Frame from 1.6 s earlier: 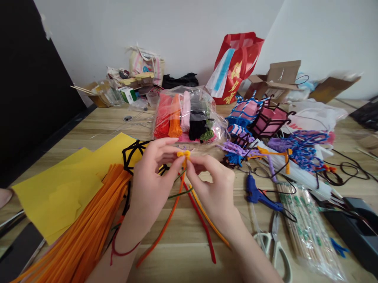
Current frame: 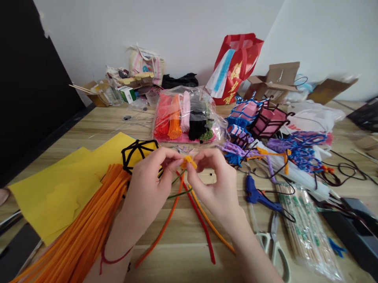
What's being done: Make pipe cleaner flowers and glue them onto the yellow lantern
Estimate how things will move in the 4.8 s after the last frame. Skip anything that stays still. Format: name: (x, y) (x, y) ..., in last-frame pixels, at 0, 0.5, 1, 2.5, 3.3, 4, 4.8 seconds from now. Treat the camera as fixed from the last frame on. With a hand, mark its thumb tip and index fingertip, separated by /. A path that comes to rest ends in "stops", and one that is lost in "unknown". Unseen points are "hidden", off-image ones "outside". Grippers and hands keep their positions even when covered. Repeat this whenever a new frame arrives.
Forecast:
small yellow-orange pipe cleaner flower: (189, 162) (194, 160) (194, 160) (193, 159) (198, 157) (189, 157) (191, 159)
left hand: (179, 160)/(182, 163) (189, 164)/(189, 162) (188, 162)/(185, 164) (187, 163)/(187, 171) (189, 164)/(194, 160) (183, 155)/(181, 162) (184, 155)/(182, 167)
right hand: (190, 167)/(193, 167) (193, 163)/(192, 158) (189, 163)/(194, 161) (191, 163)/(193, 157) (196, 157)/(197, 158) (189, 164)/(186, 158) (194, 163)/(188, 160)

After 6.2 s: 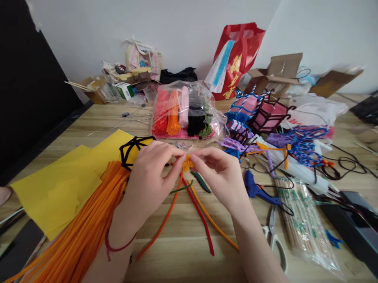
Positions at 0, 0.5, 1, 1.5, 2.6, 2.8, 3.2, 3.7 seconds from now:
small yellow-orange pipe cleaner flower: (187, 162) (193, 156) (191, 161) (194, 158) (187, 151) stops

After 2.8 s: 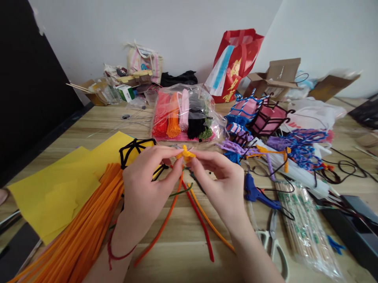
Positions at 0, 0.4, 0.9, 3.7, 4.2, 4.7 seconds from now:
small yellow-orange pipe cleaner flower: (185, 153) (185, 157) (185, 156) (173, 182) stops
left hand: (178, 159)/(183, 156) (181, 160)/(184, 157) (181, 159)/(185, 158) (167, 179)/(171, 173) (169, 181)/(173, 174) (168, 178)/(170, 172)
right hand: (190, 162)/(188, 157) (192, 163)/(187, 165) (190, 163)/(186, 165) (171, 181)/(164, 179) unknown

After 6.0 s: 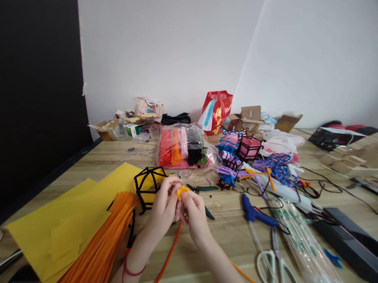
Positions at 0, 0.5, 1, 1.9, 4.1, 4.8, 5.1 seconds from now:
small yellow-orange pipe cleaner flower: (182, 192) (176, 195) (166, 191) (173, 195) (157, 222) (159, 212) (160, 206)
left hand: (178, 188)/(181, 189) (169, 206)/(179, 187) (162, 199)/(167, 179) (156, 197)/(168, 193) (185, 217)/(188, 220) (176, 212)/(187, 197) (176, 205)/(183, 183)
right hand: (181, 191)/(178, 210) (178, 186)/(175, 215) (172, 192)/(167, 200) (173, 199)/(175, 187) (148, 209)/(149, 201) (154, 205)/(147, 201) (157, 201)/(156, 202)

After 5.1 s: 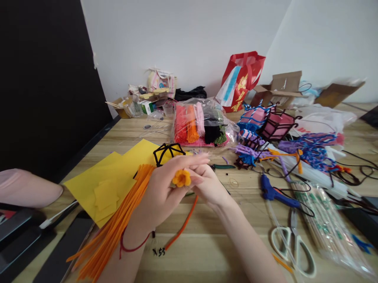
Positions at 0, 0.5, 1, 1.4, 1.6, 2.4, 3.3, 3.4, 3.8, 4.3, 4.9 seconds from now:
small yellow-orange pipe cleaner flower: (182, 178) (181, 175) (187, 176) (190, 174) (193, 176) (195, 174) (198, 175) (197, 174) (199, 173) (196, 165) (192, 162)
left hand: (199, 179)/(207, 159) (198, 180)/(203, 149) (183, 187)/(192, 148) (180, 169)/(186, 164) (186, 173)/(193, 170) (187, 175)/(194, 168) (188, 174)/(196, 172) (185, 171)/(193, 172) (184, 175)/(205, 171) (183, 170)/(191, 169) (171, 172)/(190, 170)
right hand: (180, 174)/(177, 175) (187, 176)/(186, 171) (193, 175)/(192, 172) (192, 180)/(195, 168) (196, 179)/(198, 171) (199, 172)/(199, 169) (200, 172)/(203, 171) (200, 174)/(202, 170) (200, 175)/(202, 171) (203, 168)/(204, 167) (199, 169)/(199, 163)

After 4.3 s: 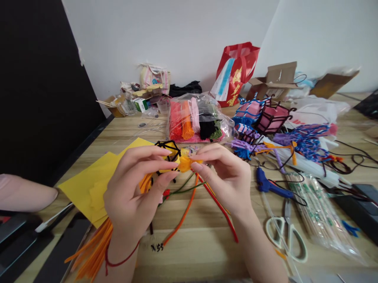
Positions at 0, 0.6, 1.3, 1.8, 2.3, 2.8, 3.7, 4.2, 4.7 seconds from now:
small yellow-orange pipe cleaner flower: (184, 163) (181, 160) (186, 159) (190, 162) (192, 167) (190, 169) (191, 164) (189, 169) (192, 168)
left hand: (171, 169)/(178, 167) (161, 170)/(179, 168) (177, 169)/(183, 163) (180, 170)/(176, 185) (184, 175)/(184, 176) (185, 176)/(182, 176) (173, 187)/(184, 171) (179, 182)/(187, 172) (174, 186)/(188, 168)
right hand: (191, 166)/(192, 165) (187, 167)/(188, 161) (189, 166)/(188, 155) (186, 167)/(187, 158) (195, 172)/(201, 172) (194, 178)/(190, 175) (194, 174)/(190, 175) (190, 175)/(191, 170) (193, 177)/(191, 173)

